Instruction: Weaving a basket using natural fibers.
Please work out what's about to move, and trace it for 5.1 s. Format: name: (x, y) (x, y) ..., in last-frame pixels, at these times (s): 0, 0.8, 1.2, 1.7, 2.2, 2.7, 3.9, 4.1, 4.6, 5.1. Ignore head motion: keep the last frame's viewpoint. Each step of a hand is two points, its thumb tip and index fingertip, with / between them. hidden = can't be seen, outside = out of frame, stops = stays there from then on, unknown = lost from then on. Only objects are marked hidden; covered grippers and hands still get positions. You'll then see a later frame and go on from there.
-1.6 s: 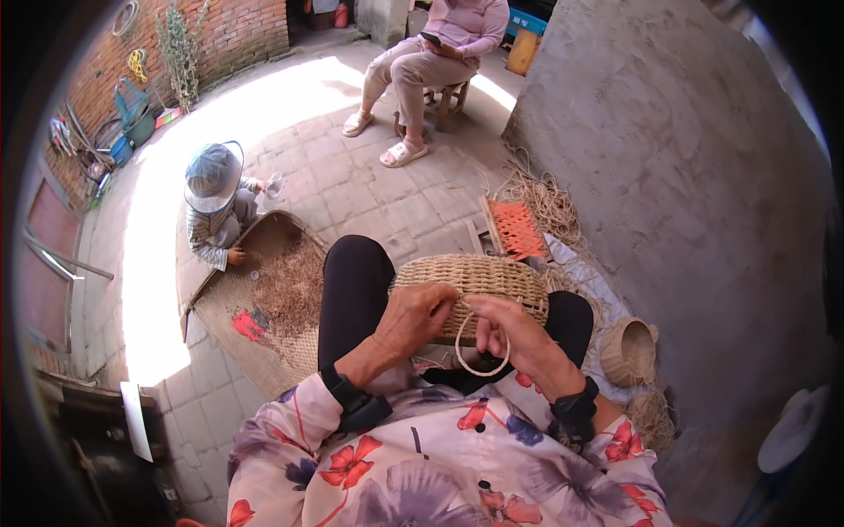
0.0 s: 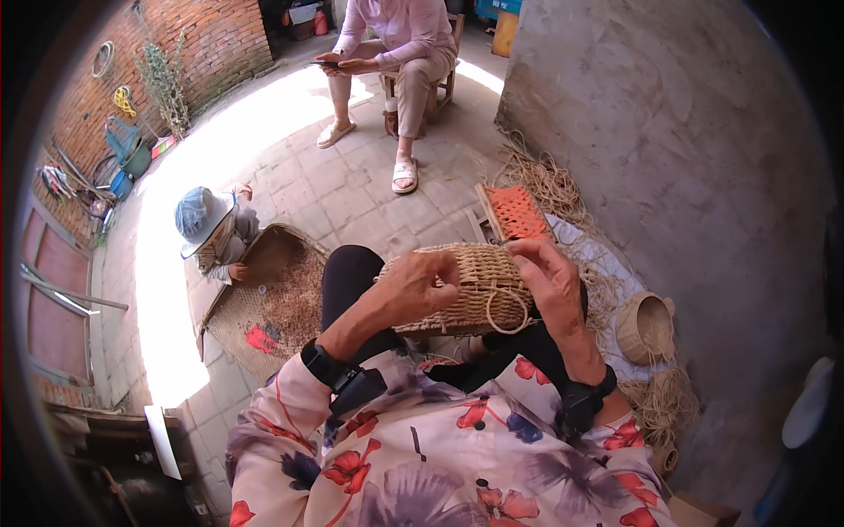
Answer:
twisted straw weaving strand: (501, 325) (458, 288) (453, 290) (446, 291) (454, 296) (456, 302) (521, 312) (459, 296) (406, 315) (464, 301)
left hand: (450, 290)/(447, 283) (430, 298)/(432, 292) (429, 299)/(430, 295) (435, 299)/(434, 293) (443, 300)/(442, 296) (441, 297)/(442, 292) (444, 298)/(441, 289) (367, 273)/(367, 268) (354, 312)/(362, 307) (447, 303)/(452, 297)
right hand: (516, 260)/(510, 249) (472, 289)/(474, 288) (472, 292)/(474, 290) (456, 296)/(461, 295) (464, 308)/(466, 302) (460, 308)/(451, 300) (542, 290)/(534, 285) (530, 302)/(525, 298) (507, 298)/(505, 283) (471, 305)/(469, 306)

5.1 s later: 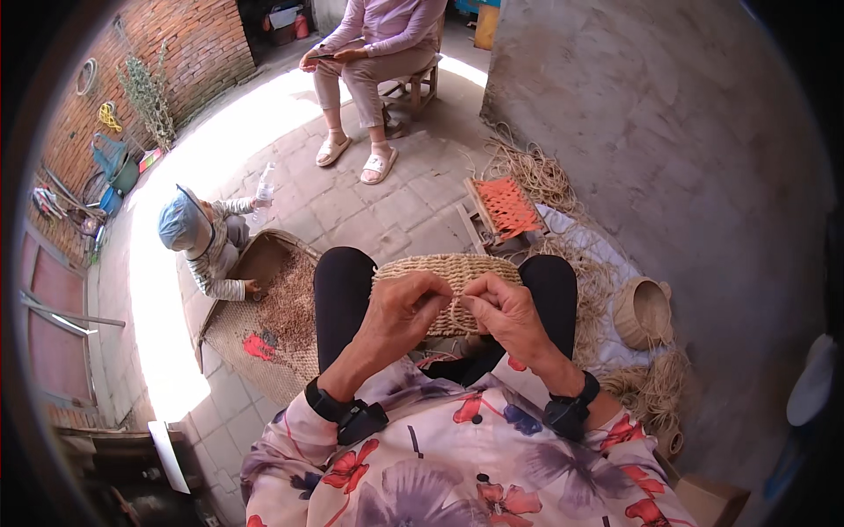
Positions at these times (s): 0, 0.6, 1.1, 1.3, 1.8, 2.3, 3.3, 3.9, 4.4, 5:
twisted straw weaving strand: (458, 296) (454, 302) (461, 301) (465, 299) (454, 306) (438, 347) (445, 352) (447, 352) (465, 347) (461, 346)
left hand: (441, 300)/(445, 294) (440, 312)/(445, 303) (449, 310)/(447, 300) (449, 321)/(448, 308) (424, 313)/(429, 266) (439, 306)/(425, 264) (438, 305)/(422, 264) (438, 312)/(422, 269) (439, 317)/(425, 272) (435, 310)/(426, 277)
right hand: (465, 300)/(463, 301) (462, 303)/(463, 298) (467, 302)/(470, 296) (470, 299)/(472, 296) (459, 300)/(461, 298) (458, 299)/(460, 295) (461, 305)/(465, 303) (457, 307)/(456, 300) (452, 300)/(449, 293) (448, 307)/(439, 302)

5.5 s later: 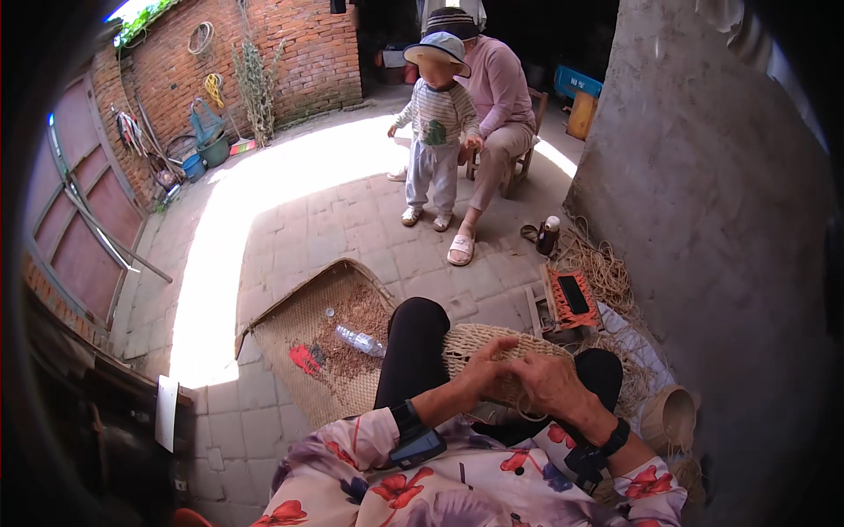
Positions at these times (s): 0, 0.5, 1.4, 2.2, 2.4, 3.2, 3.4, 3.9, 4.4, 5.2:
oval woven straw basket: (505, 361) (511, 362) (516, 366) (520, 365) stops
twisted straw weaving strand: (525, 412) (523, 407) (460, 353) (444, 347) (447, 346) (514, 369) (511, 369) (510, 367) (520, 361) (521, 358)
left hand: (514, 368)/(517, 341) (503, 376)/(513, 352) (425, 331)/(432, 343) (417, 327)/(422, 337) (416, 324)/(423, 333) (482, 363)/(479, 359) (491, 370)/(490, 363) (504, 371)/(503, 364) (511, 374)/(516, 361) (508, 374)/(514, 359)
right hand: (523, 378)/(514, 370) (529, 379)/(527, 370) (561, 388)/(558, 383) (587, 376)/(588, 370) (558, 389)/(563, 382) (534, 375)/(536, 369) (532, 373)/(537, 372) (518, 377)/(518, 373) (520, 371)/(522, 357) (520, 364)/(526, 351)

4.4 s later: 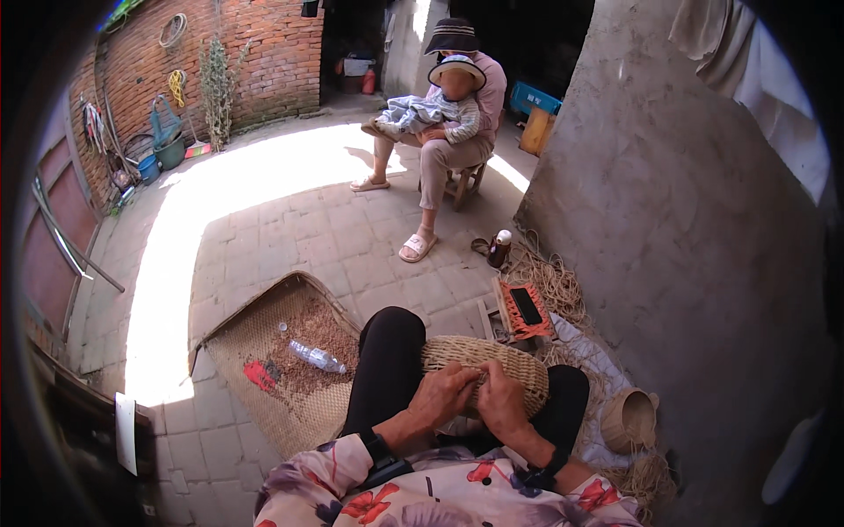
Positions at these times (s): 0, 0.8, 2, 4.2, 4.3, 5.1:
twisted straw weaving strand: (481, 373) (482, 370) (416, 364) (469, 382) (469, 383) (460, 400)
left hand: (473, 387)/(478, 373) (470, 386)/(476, 371) (393, 362)/(390, 358) (461, 391)/(457, 387) (461, 391)/(457, 389) (449, 399)/(443, 404)
right hand: (482, 383)/(483, 369) (482, 375)/(487, 363) (524, 379)/(521, 375) (478, 393)/(476, 388) (477, 394)/(475, 387) (475, 404)/(478, 397)

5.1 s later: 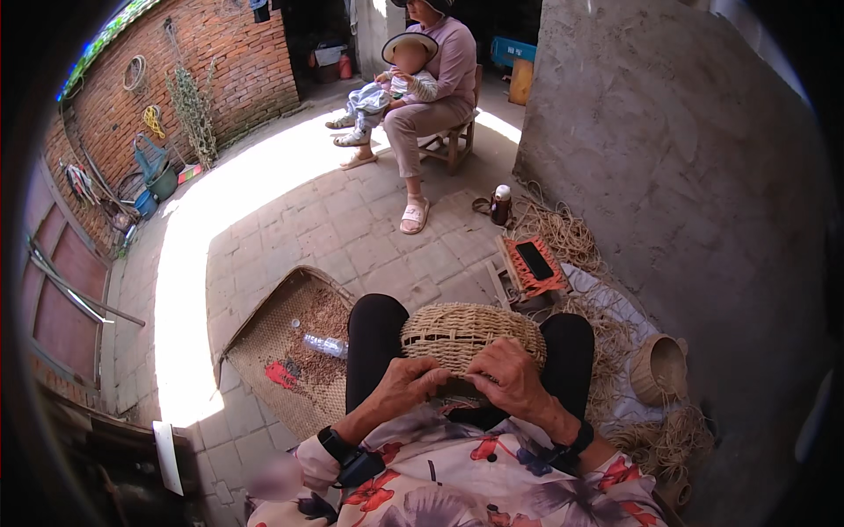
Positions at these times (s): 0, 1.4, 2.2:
twisted straw weaving strand: (458, 375) (480, 364) (483, 387)
left hand: (446, 376)/(442, 381) (474, 354)/(466, 378) (472, 391)/(464, 392)
right hand: (474, 378)/(474, 370) (488, 370)/(490, 363) (499, 391)/(501, 384)

